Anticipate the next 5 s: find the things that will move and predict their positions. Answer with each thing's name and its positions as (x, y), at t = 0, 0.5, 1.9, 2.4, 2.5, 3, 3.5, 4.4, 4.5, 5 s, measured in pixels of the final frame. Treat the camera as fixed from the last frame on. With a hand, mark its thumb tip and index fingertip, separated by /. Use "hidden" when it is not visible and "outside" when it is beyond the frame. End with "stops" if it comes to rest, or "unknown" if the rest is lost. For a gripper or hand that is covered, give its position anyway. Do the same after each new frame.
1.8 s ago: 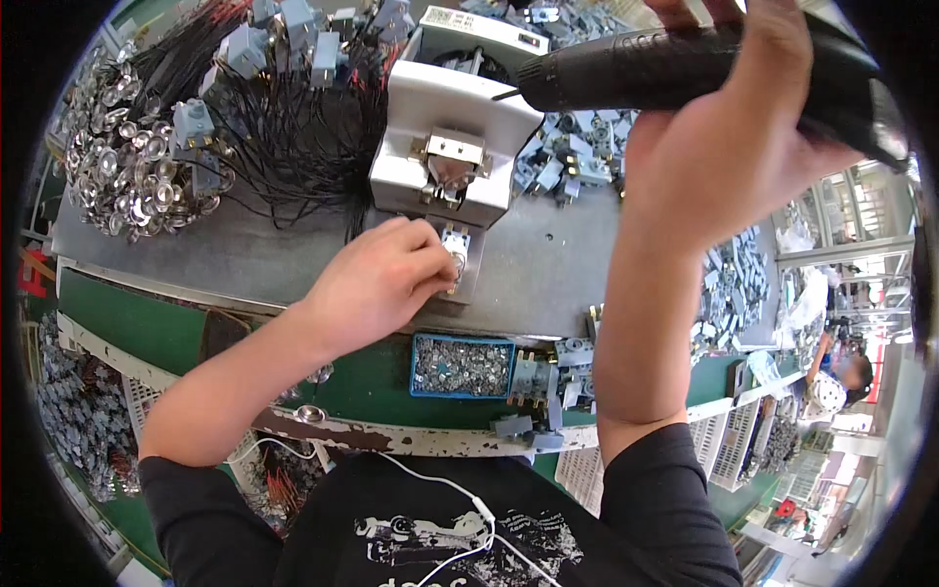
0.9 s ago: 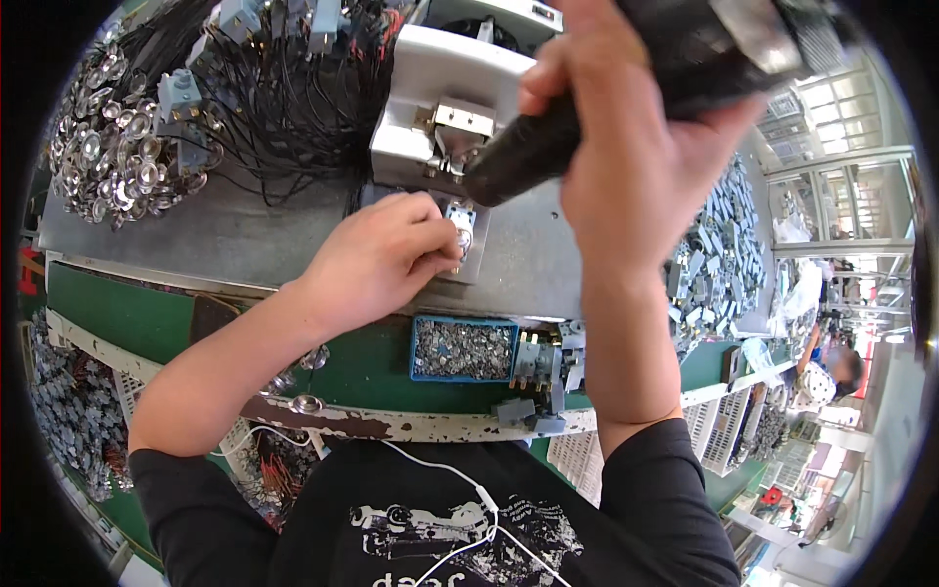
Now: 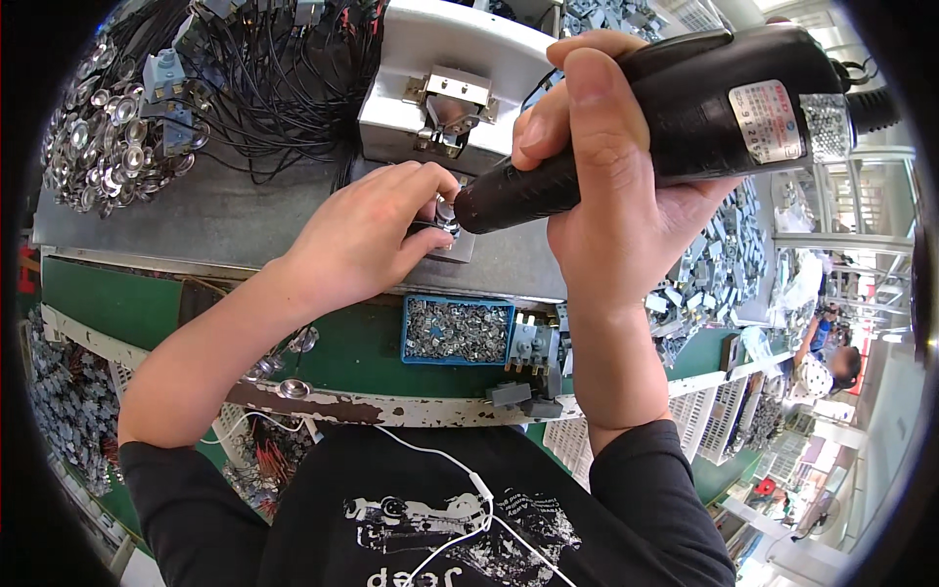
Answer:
black electric screwdriver: (660, 120) (658, 117) (670, 82) stops
blue-gray thermostat housing: (448, 220) (448, 220) (394, 174) (178, 68) stops
blue-gray thermostat housing: hidden hidden hidden (646, 206) (646, 199) (451, 214) (445, 203) stops
metal sensor disc with black lead: hidden hidden hidden hidden hidden hidden hidden (346, 358) (338, 379) (481, 344)
left hand: (440, 239)/(445, 198) (438, 240)/(448, 194) (321, 149)/(333, 98) (191, 128)/(193, 85) (246, 223)/(244, 189) (306, 312)/(282, 305) (315, 296)/(294, 290) (325, 310)/(334, 314) (292, 306)/(301, 307) (383, 273)/(447, 252)
right hand: (582, 56)/(584, 45) (584, 53)/(587, 30) (714, 113)/(836, 111) (644, 225)/(651, 180) (636, 218)/(662, 153) (458, 263)/(445, 215) (441, 231)/(448, 197) (382, 324)/(370, 313) (391, 332)/(381, 315) (459, 333)/(430, 271)

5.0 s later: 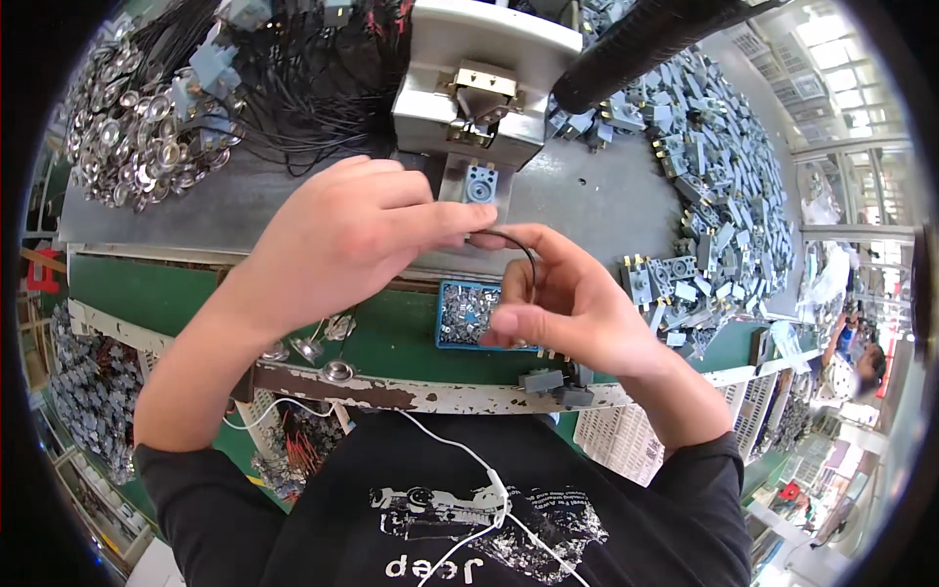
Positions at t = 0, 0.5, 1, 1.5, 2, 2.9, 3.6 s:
black electric screwdriver: (646, 37) (646, 37) (646, 37) (646, 37) (646, 37) (703, 76) outside
metal sensor disc with black lead: (516, 320) (527, 236) (541, 225) (513, 273) (484, 296) (479, 196) (485, 201)
left hand: (422, 252)/(484, 230) (358, 233)/(394, 219) (434, 249)/(461, 228) (435, 251)/(462, 246) (436, 323)/(453, 322) (463, 212)/(462, 194) (470, 221)/(466, 196)
right hand: (496, 308)/(468, 249) (509, 254)/(497, 210) (537, 231)/(531, 191) (506, 301)/(482, 250) (484, 324)/(467, 296) outside outside

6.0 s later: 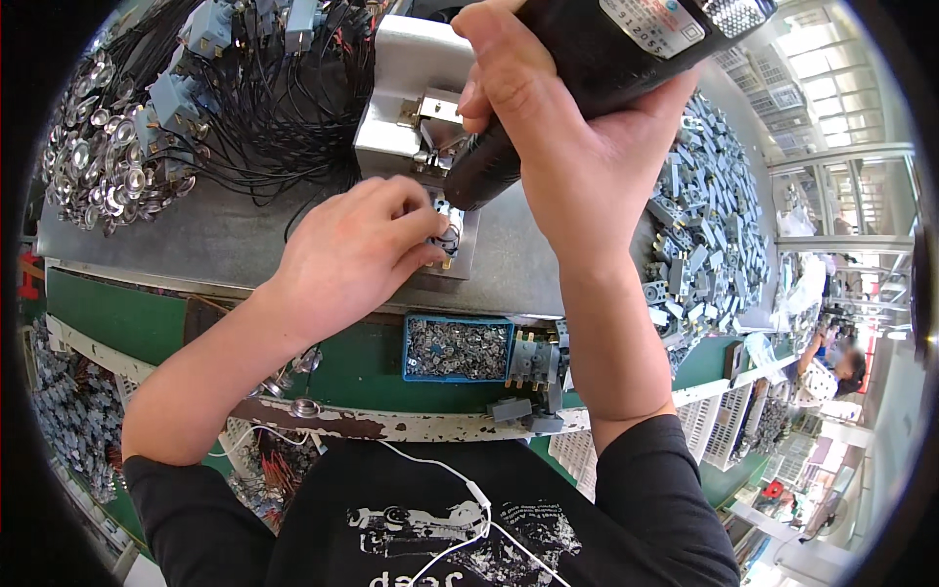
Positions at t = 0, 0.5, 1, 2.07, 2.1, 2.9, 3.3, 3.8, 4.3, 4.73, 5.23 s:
black electric screwdriver: (587, 66) (551, 93) (541, 139) (521, 53) (542, 58) (686, 187) (662, 175) (572, 107) (635, 132) (615, 110) (665, 90)
blue-gray thermostat housing: (448, 232) (448, 232) (448, 232) (448, 232) (448, 232) (448, 232) (448, 232) (448, 232) (448, 232) (448, 232) (422, 269)
metal sensor disc with black lead: (448, 235) (445, 242) (451, 233) (451, 233) (451, 233) (439, 241) (436, 238) hidden hidden hidden (419, 277)
left hand: (432, 254)/(430, 231) (428, 255)/(425, 231) (431, 349)/(439, 341) (439, 339)/(442, 334) (432, 318)/(436, 312) (432, 256)/(431, 229) (434, 255)/(438, 217) (434, 255)/(444, 206) (442, 255)/(446, 211) (440, 260)/(450, 213) (396, 306)/(428, 254)
right hand: (446, 53)/(502, 19) (402, 94)/(499, 2) (544, 96)/(631, 37) outside outside (642, 140)/(760, 73) (603, 138)/(793, 95) (422, 92)/(497, 28) (401, 134)/(444, 83) (394, 97)/(444, 37) (682, 166)/(833, 165)

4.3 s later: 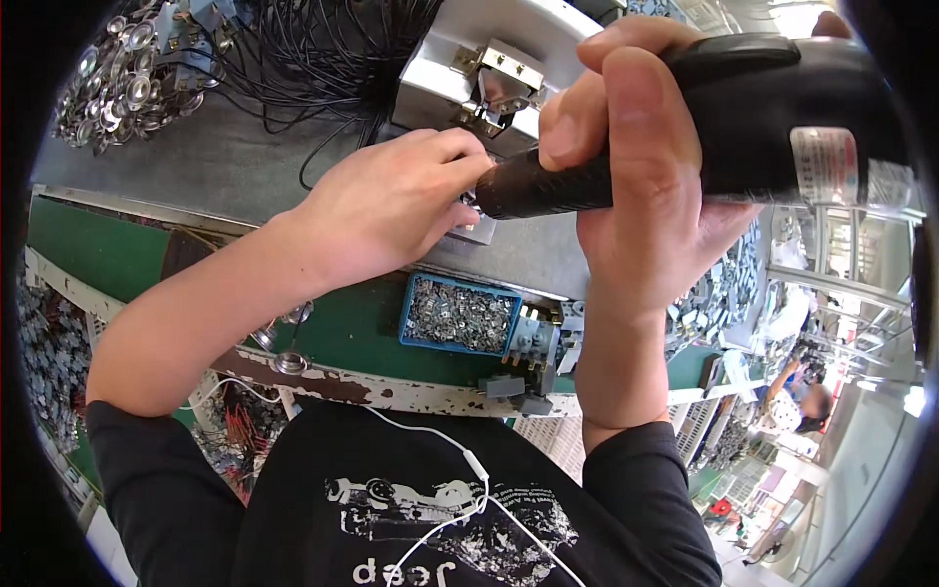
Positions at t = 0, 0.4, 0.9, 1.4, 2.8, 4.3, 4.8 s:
black electric screwdriver: (697, 132) (680, 107) (725, 102) (725, 102) (725, 102) (725, 102) (695, 105)
blue-gray thermostat housing: (469, 205) (469, 205) (445, 223) hidden hidden hidden hidden
blue-gray thermostat housing: hidden hidden hidden (661, 182) (476, 190) stops
metal sensor disc with black lead: hidden hidden hidden hidden (533, 264) (460, 223) (450, 191)
left hand: (464, 214)/(478, 170) (461, 219)/(481, 172) (408, 260)/(453, 209) unknown
right hand: (495, 66)/(550, 30) (496, 27)/outside (732, 173)/(856, 208) (653, 190)/(669, 171) (506, 284)/(511, 231) (557, 223)/(548, 186) (789, 60)/(803, 47)

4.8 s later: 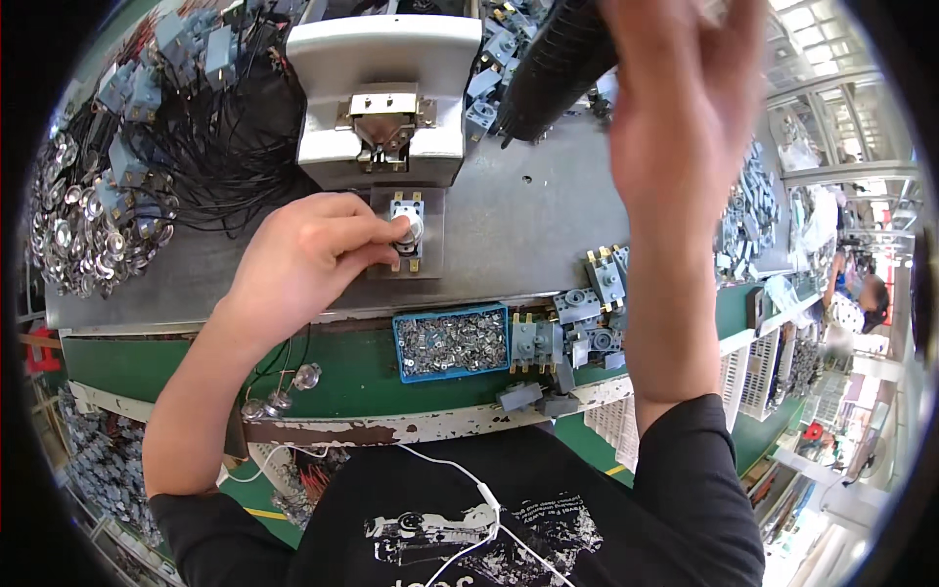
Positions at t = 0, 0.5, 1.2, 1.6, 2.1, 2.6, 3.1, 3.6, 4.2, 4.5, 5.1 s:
black electric screwdriver: (580, 44) (636, 61) (406, 8) (514, 34) (525, 32) (522, 44) (519, 56) (541, 88) (425, 6) (401, 5) (563, 75)
left hand: (385, 257)/(401, 232) (387, 252)/(395, 229) (402, 257)/(401, 239) (397, 253)/(399, 234) (393, 254)/(396, 233) (397, 253)/(394, 231) (396, 262)/(393, 243) (420, 364)/(422, 360) (434, 366)/(435, 359) (445, 369)/(450, 357) (400, 263)/(399, 257)
right hand: outside outside outside outside (300, 30)/outside unknown

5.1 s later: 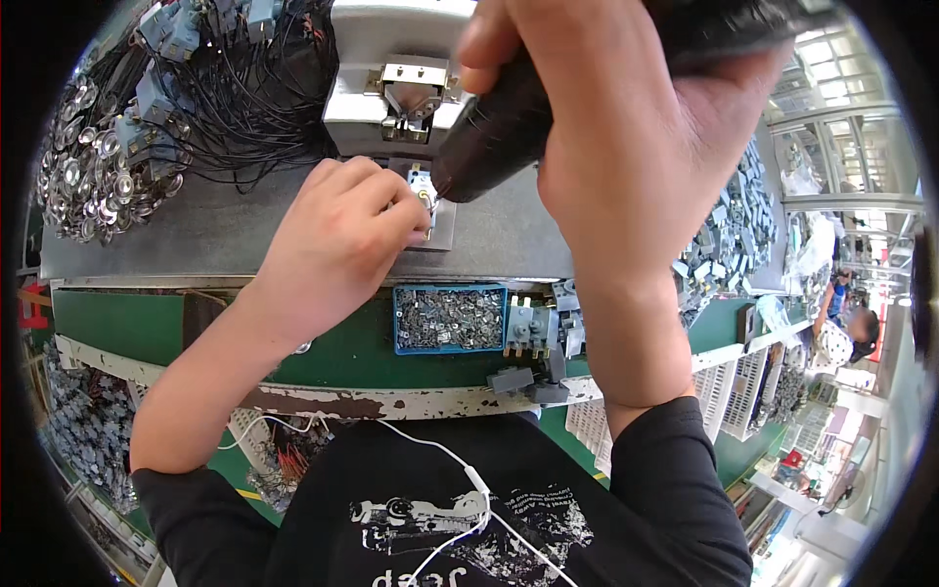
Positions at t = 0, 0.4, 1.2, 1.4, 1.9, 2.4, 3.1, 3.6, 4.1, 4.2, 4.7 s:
black electric screwdriver: (587, 66) (654, 96) (550, 54) (591, 62) (602, 78) (647, 24) (583, 40) stops
blue-gray thermostat housing: (421, 198) (421, 198) (421, 198) (420, 204) (419, 216) outside hidden hidden hidden hidden hidden
blue-gray thermostat housing: hidden hidden hidden hidden hidden hidden (647, 162) (455, 214) (423, 200) stops
metal sensor disc with black lead: (423, 197) (418, 212) hidden hidden (424, 218) hidden hidden hidden hidden hidden hidden
left hand: (409, 231)/(410, 224) (417, 228)/(413, 202) (419, 228)/(419, 178) (433, 231)/(435, 181) (405, 249)/(426, 203) (307, 56)/outside (256, 11)/outside (307, 317)/(311, 309) (348, 307)/(374, 286) (353, 310)/(382, 288) (356, 316)/(387, 289)
right hand: (459, 20)/outside (399, 83)/outside (338, 91)/(365, 34) (385, 79)/(392, 42) outside (574, 52)/outside (649, 176)/(649, 149) (448, 242)/(444, 182) (457, 220)/(430, 171) (458, 222)/(431, 172) (441, 230)/(419, 189)

